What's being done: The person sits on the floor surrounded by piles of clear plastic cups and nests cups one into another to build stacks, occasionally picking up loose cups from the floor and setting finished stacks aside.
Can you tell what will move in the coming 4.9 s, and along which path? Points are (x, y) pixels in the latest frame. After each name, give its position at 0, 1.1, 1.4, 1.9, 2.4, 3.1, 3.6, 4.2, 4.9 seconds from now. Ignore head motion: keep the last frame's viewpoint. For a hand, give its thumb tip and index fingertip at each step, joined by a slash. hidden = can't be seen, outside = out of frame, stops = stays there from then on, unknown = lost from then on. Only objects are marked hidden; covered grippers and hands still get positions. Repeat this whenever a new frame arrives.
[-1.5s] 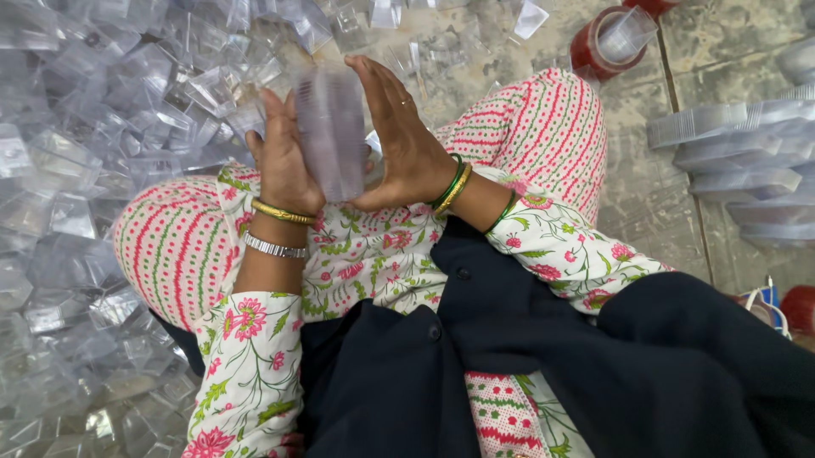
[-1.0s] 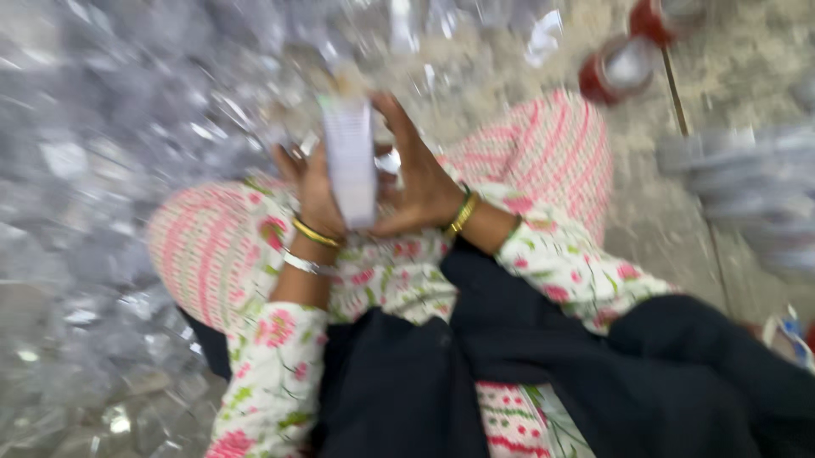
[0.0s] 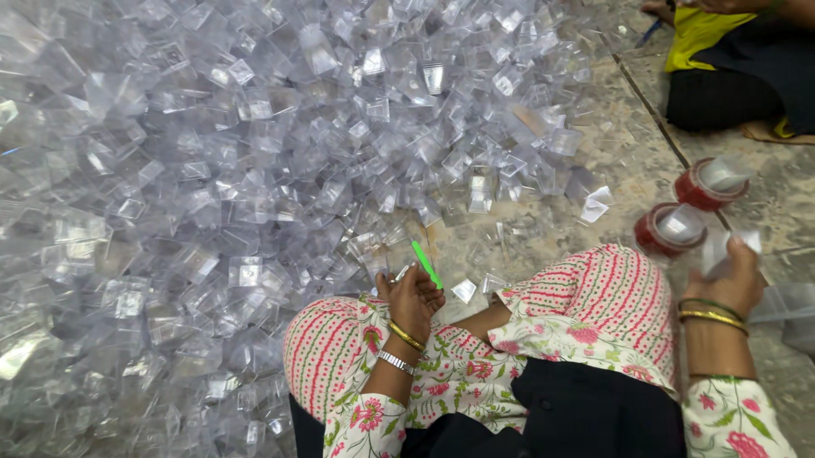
left hand: (412, 266)/(424, 279) (416, 260)/(428, 270) (424, 260)/(427, 274) (335, 224)/(347, 232) (382, 228)/(386, 231) (396, 249)/(397, 251) (430, 230)/(424, 229) (410, 220)/(415, 227) (425, 220)/(427, 227)
right hand: (732, 238)/(736, 232) (721, 283)/(709, 280) (645, 246)/(648, 242) (529, 236)/(539, 213) unknown

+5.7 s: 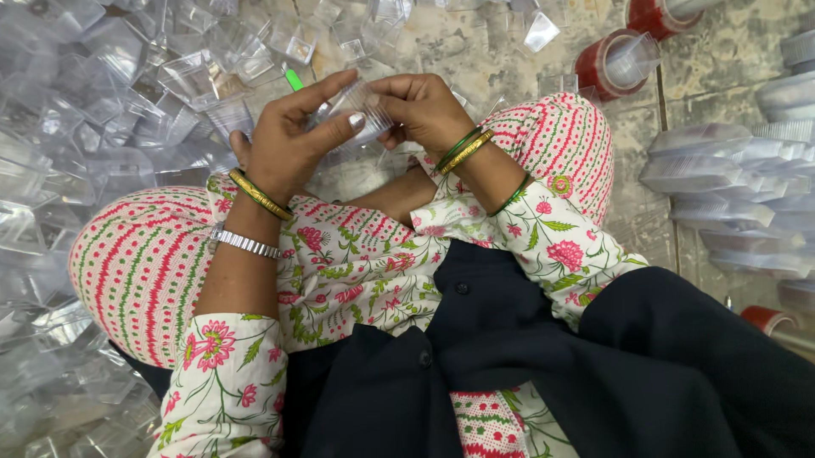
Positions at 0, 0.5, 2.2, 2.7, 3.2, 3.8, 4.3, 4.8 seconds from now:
stack of clear plastic cups: (346, 125) (350, 94) (331, 92) (337, 84) (325, 82) (306, 68) (316, 67) (325, 53)
single clear plastic cup: (338, 185) (338, 185) (338, 185) (338, 185) (338, 185) (381, 118) hidden hidden
left hand: (356, 123)/(349, 75) (366, 96)/(356, 51) (355, 93)/(348, 50) (366, 74)/(352, 36) (324, 34)/(313, 36) (304, 16)/(288, 31) (319, 16)/(301, 31) (330, 2)/(313, 18)
right hand: (377, 96)/(364, 90) (394, 78)/(386, 69) (716, 34)/(722, 36) outside (433, 28)/(429, 21) (408, 107)/(380, 108) (422, 77)/(416, 60) (421, 55)/(419, 56)

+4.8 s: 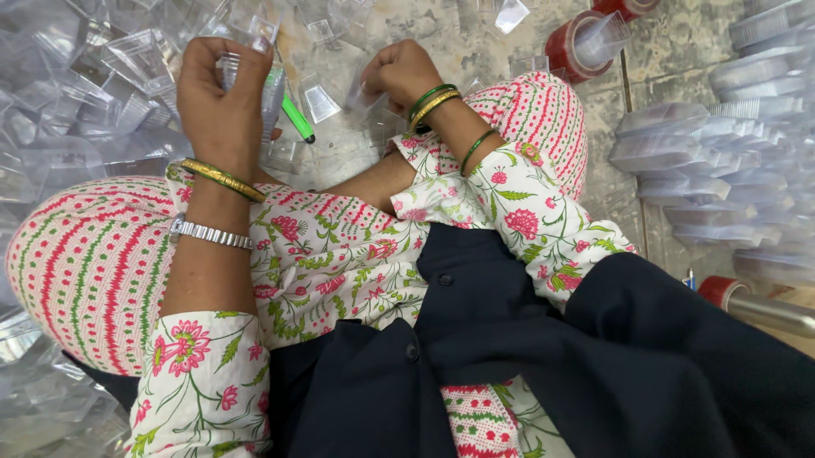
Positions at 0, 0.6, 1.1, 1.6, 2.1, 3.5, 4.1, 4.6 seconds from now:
stack of clear plastic cups: (261, 95) (258, 98) (272, 96) (216, 50) (221, 51) (237, 57) (247, 75) (261, 88)
left hand: (262, 46)/(245, 62) (282, 73)/(249, 79) (274, 57)/(248, 62) (175, 0)/(173, 25) (187, 4)/(184, 26) outside/(196, 0) (220, 14)/(207, 15) (236, 18)/(235, 37)
right hand: (364, 85)/(363, 86) (300, 56)/(307, 47) outside outside (259, 12)/outside outside (371, 32)/(402, 37) (363, 25)/(407, 40)

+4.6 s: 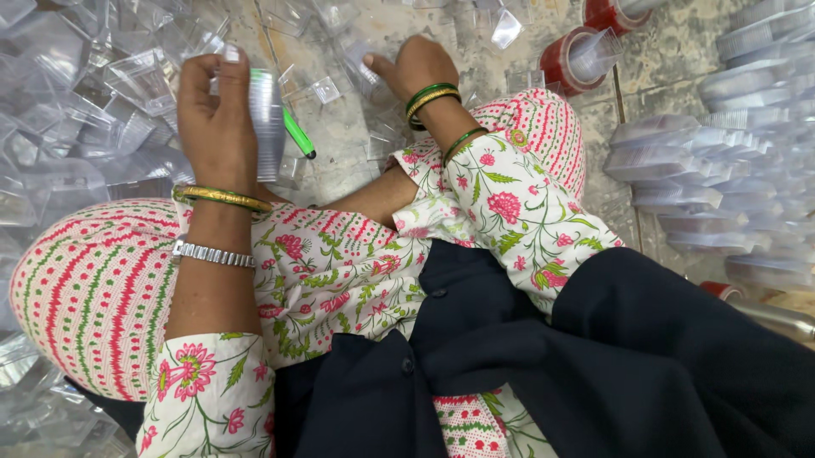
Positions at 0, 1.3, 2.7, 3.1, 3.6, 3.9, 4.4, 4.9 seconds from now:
stack of clear plastic cups: (262, 122) (310, 133) (246, 101) (245, 103) (284, 128) (290, 114) (288, 117) (311, 136)
single clear plastic cup: hidden hidden (286, 79) (294, 77) (301, 31) hidden hidden hidden
left hand: (239, 58)/(237, 74) (341, 126)/(320, 68) (202, 47)/(196, 30) (204, 49)/(196, 37) (274, 82)/(263, 81) (296, 84)/(267, 49) (209, 55)/(260, 46) (254, 70)/(296, 82)
right hand: (362, 56)/(404, 69) (364, 117)/(355, 92) (350, 32)/(358, 17) (288, 80)/(294, 61) (328, 49)/(314, 29) (322, 67)/(301, 61) (363, 78)/(349, 61) (371, 34)/(368, 23)

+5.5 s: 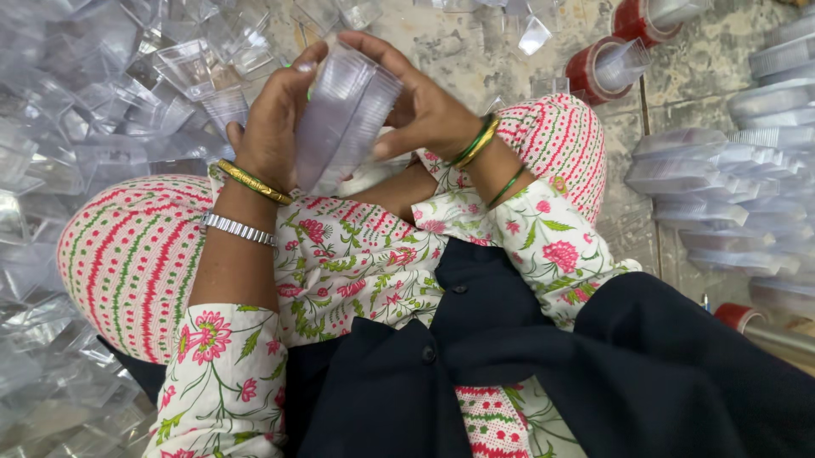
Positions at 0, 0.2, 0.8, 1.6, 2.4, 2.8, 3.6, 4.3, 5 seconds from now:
stack of clear plastic cups: (344, 117) (348, 110) (373, 73) (333, 63) (304, 55) (294, 48) (291, 50) (314, 52) (324, 68)
green utility knife: (318, 78) (318, 78) (318, 78) (318, 78) (356, 109) (412, 7) (362, 83) (391, 51) (387, 56)
left hand: (297, 72)/(324, 51) (306, 96)/(314, 44) (303, 102)/(301, 36) (357, 117)/(317, 30) (333, 92)/(268, 15) (312, 85)/outside (294, 93)/(275, 9) (314, 90)/(279, 13) (317, 98)/outside
right hand: (373, 137)/(354, 40) (369, 141)/(360, 36) (394, 97)/(404, 5) (372, 125)/(360, 23) (367, 110)/(359, 90) (417, 65)/(418, 25) (374, 110)/(366, 78) (393, 72)/(391, 45) (392, 83)/(386, 54)

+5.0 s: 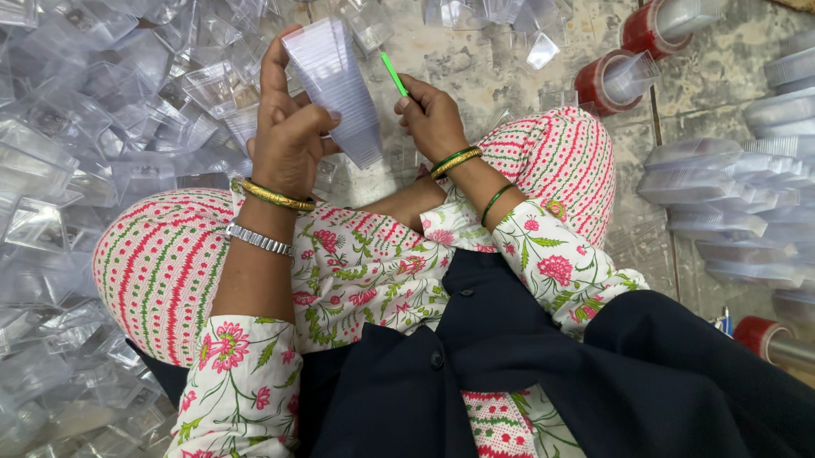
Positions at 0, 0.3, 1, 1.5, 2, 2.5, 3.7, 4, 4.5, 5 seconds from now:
stack of clear plastic cups: (335, 89) (336, 91) (334, 68) (330, 71) (311, 64) (295, 55) (314, 62) (319, 66) (347, 86) (331, 79)
green utility knife: (395, 76) (392, 80) (392, 109) (389, 109) (390, 86) (390, 63) (377, 94) (383, 81) (410, 71) (404, 109)
left hand: (328, 117)/(293, 24) (342, 113)/(295, 27) (335, 80)/(278, 25) (337, 85)/(326, 57) (310, 71)/(310, 54) (305, 66)/(296, 42) (328, 80)/(312, 51) (330, 84)/(324, 62) (357, 99)/(346, 68) (341, 78)/(332, 64)
right hand: (401, 100)/(395, 72) (398, 99)/(397, 68) (352, 136)/(364, 64) (362, 139)/(365, 81) (377, 112)/(377, 93) (399, 88)/(389, 56) (375, 108)/(367, 72) (383, 93)/(379, 57) (381, 82)/(379, 72) (389, 66)/(404, 26)

